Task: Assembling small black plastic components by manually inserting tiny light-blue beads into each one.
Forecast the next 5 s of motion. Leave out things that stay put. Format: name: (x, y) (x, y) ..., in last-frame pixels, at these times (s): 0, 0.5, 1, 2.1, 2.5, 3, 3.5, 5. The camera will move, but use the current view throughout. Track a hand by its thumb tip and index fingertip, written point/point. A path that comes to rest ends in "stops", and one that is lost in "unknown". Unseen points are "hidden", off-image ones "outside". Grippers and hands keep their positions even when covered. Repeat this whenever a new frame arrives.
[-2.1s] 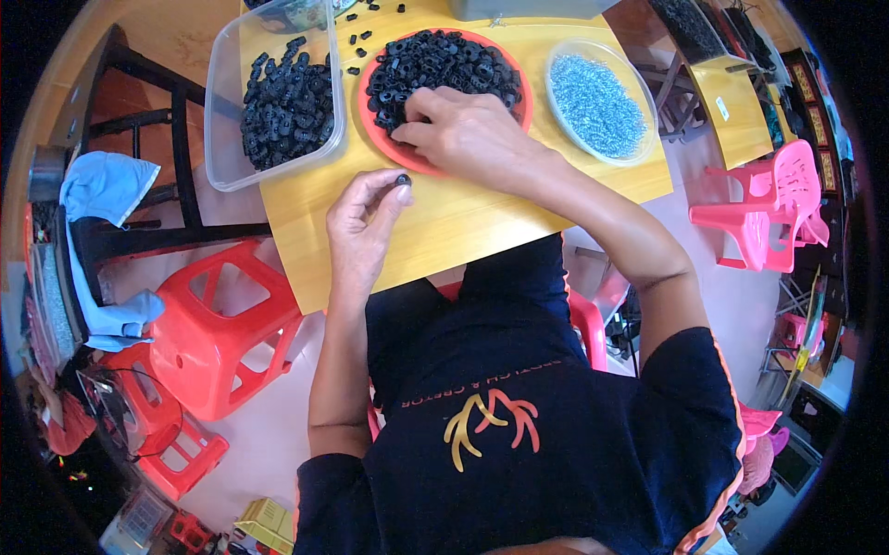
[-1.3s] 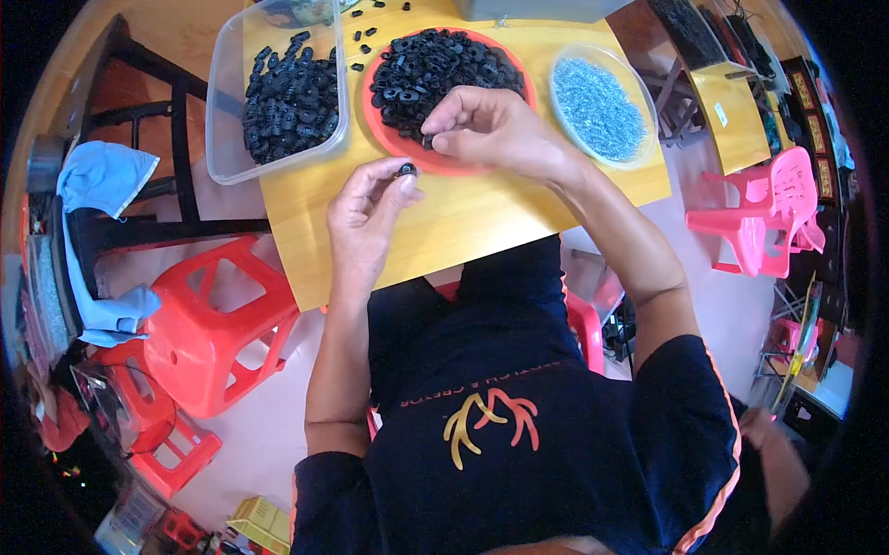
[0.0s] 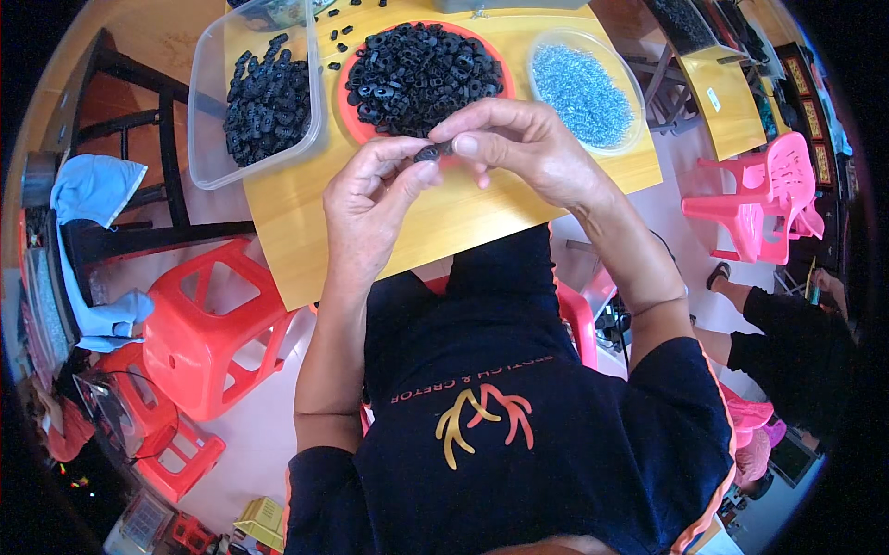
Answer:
small black plastic housing: (426, 154) (439, 163) (447, 168) (459, 172) (451, 184) hidden hidden hidden
small black plastic insert: (444, 147) (449, 157) (457, 163) (471, 169) hidden hidden hidden hidden
left hand: (428, 167)/(427, 144) (439, 173)/(442, 157) (447, 180)/(450, 166) (449, 183)/(453, 171) (458, 195)/(457, 166) (447, 206)/(452, 173) (261, 119)/(233, 83) (424, 125)/(428, 94)
right hand: (459, 144)/(436, 134) (461, 165)/(456, 157) (474, 168)/(481, 164) (492, 146)/(486, 183) (470, 158)/(462, 191) (459, 179)/(446, 205) (483, 70)/(482, 58) (506, 90)/(494, 79)

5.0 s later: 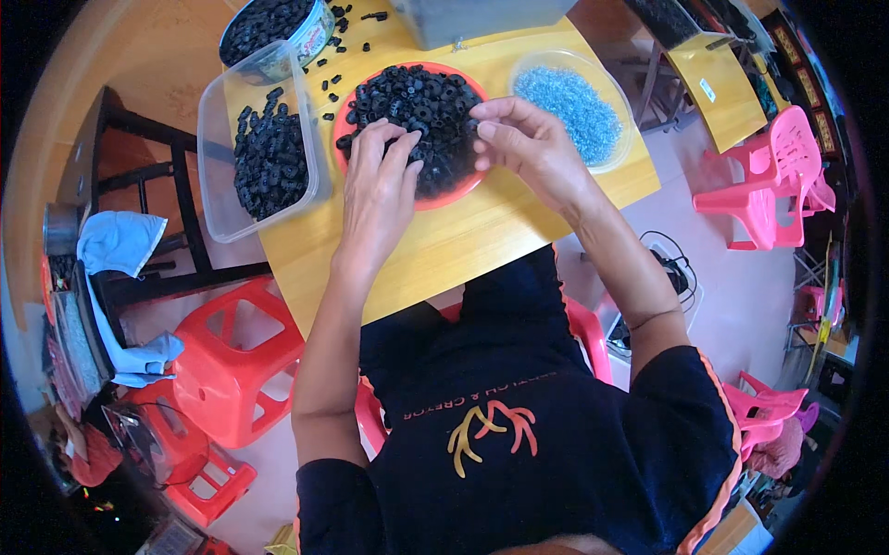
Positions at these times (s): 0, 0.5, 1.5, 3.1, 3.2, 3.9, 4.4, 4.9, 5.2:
small black plastic housing: (472, 125) (446, 157) (477, 213) (477, 210) (478, 210) (530, 172) (526, 172) stops
left hand: (415, 167)/(414, 137) (445, 173)/(442, 149) (474, 221)/(476, 207) (475, 218)/(476, 203) (475, 218)/(477, 203) (529, 182)/(530, 169) unknown
right hand: (485, 125)/(473, 115) (465, 154)/(454, 136) (561, 124)/(564, 114) (572, 144)/(569, 135) (573, 142)/(570, 132) (585, 112)/(578, 105) (588, 106)/(578, 95) (577, 110)/(570, 97) (564, 109)/(560, 97)

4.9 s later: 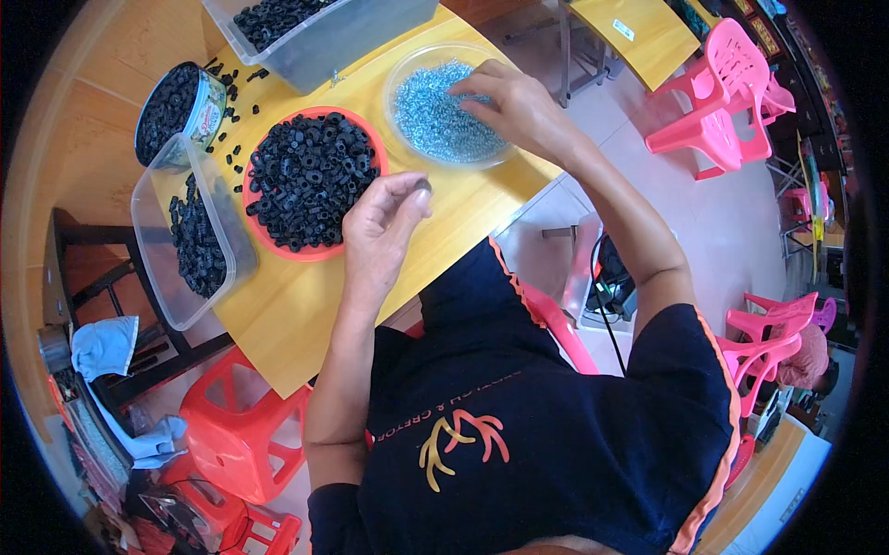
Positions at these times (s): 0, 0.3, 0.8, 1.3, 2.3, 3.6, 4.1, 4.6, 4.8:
small black plastic housing: (418, 189) (417, 188) (411, 188) (414, 194) (421, 196) (342, 281) (331, 273) (323, 249) (322, 246)
right hand: (468, 103)/(458, 91) (457, 106)/(450, 95) (464, 96)/(458, 88) (455, 132)/(454, 117) (428, 162)/(406, 141) (329, 207)/(330, 189) (328, 199)/(329, 188) (335, 219)/(330, 217) (338, 224)/(329, 223)

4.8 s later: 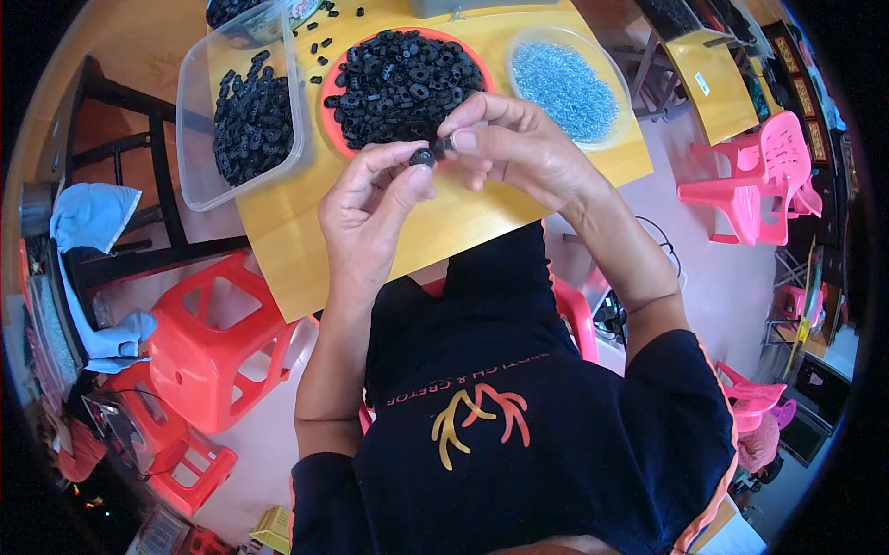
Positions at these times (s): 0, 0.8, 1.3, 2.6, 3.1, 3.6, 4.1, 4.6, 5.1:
small black plastic housing: (422, 157) (434, 164) (435, 166) (443, 183) (439, 181) (447, 192) hidden hidden hidden
small black plastic insert: (446, 143) (443, 154) (445, 158) (450, 180) hidden hidden hidden hidden hidden
left hand: (420, 172)/(418, 147) (432, 176)/(428, 159) (428, 178)/(430, 161) (439, 190)/(443, 179) (432, 189)/(436, 176) (456, 199)/(455, 171) (455, 223)/(458, 196) (249, 142)/(216, 106) (415, 194)/(411, 161)
right hand: (462, 137)/(446, 134) (451, 153)/(447, 152) (456, 149)/(451, 152) (458, 197)/(468, 192) (463, 166)/(460, 198) (463, 166)/(457, 198) (461, 206)/(441, 218) (486, 105)/(485, 90) (483, 106)/(478, 92)

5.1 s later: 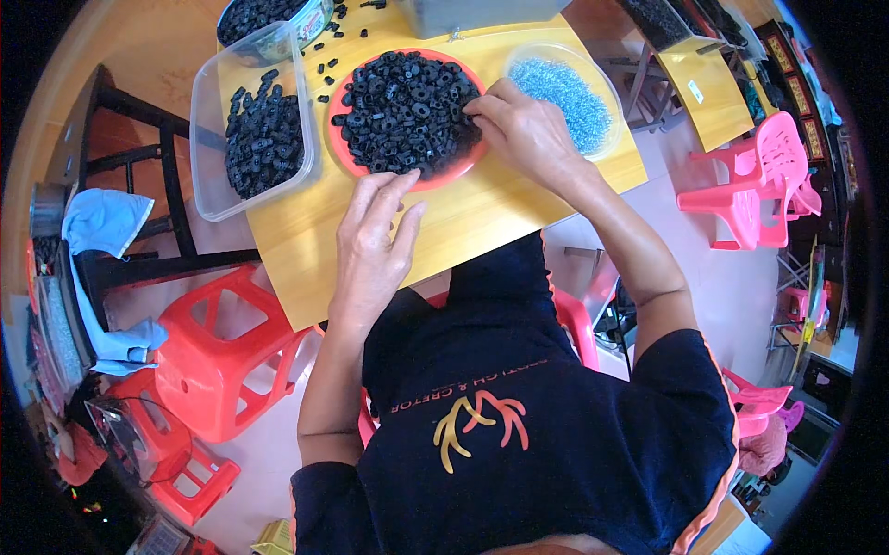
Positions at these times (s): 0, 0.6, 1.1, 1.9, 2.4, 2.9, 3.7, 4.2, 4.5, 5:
small black plastic housing: hidden hidden (452, 165) (463, 183) (477, 197) (481, 198) (485, 198) (510, 178) (512, 171) (477, 204)
tiny light-blue bead: hidden hidden hidden hidden hidden hidden hidden (573, 109) (534, 155) hidden
left hand: (419, 207)/(415, 176) (420, 202)/(420, 176) (450, 182)/(442, 157) (460, 196)/(460, 179) (476, 207)/(474, 195) (482, 208)/(480, 196) (486, 209)/(484, 196) (508, 188)/(507, 176) (510, 184)/(509, 168) (476, 214)/(473, 199)
right hand: (482, 123)/(477, 110) (471, 112)/(473, 96) (469, 163)/(451, 152) (485, 195)/(491, 184) (589, 143)/(589, 134) (578, 141)/(578, 132) (574, 134)/(569, 123) (579, 113)/(569, 110) (548, 148)/(533, 143) (500, 226)/(490, 199)

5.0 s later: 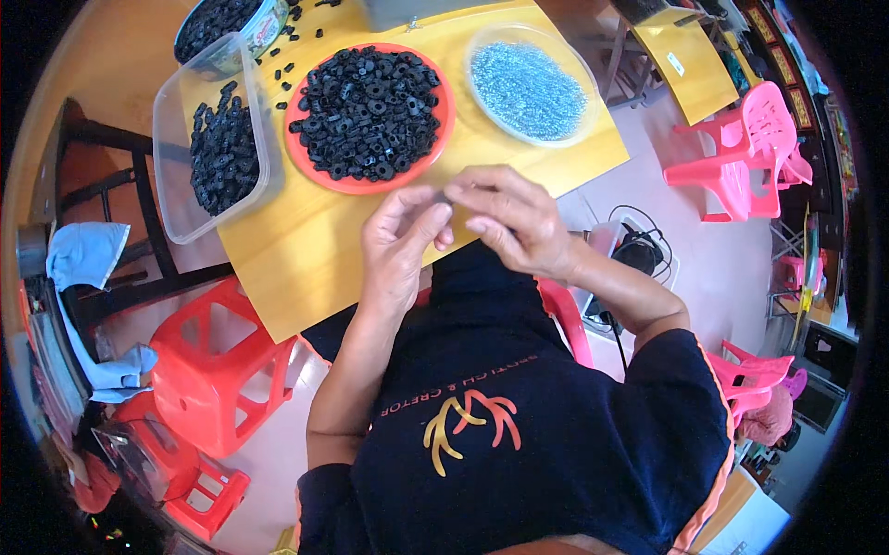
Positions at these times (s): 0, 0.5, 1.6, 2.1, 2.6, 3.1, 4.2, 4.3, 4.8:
small black plastic housing: (442, 200) (369, 212) hidden (373, 185) (381, 177) (382, 177) (398, 194) stops
small black plastic insert: hidden hidden hidden (395, 149) (403, 149) (399, 171) (406, 189) stops
left hand: (442, 211)/(438, 195) (371, 224)/(368, 211) unknown
right hand: (467, 222)/(454, 194) (428, 151)/(415, 136) (404, 141)/(398, 126) (405, 150)/(400, 144) (415, 143)/(393, 137) (414, 165)/(398, 155) (416, 183)/(407, 180) (416, 186)/(407, 182) (418, 187)/(414, 183)

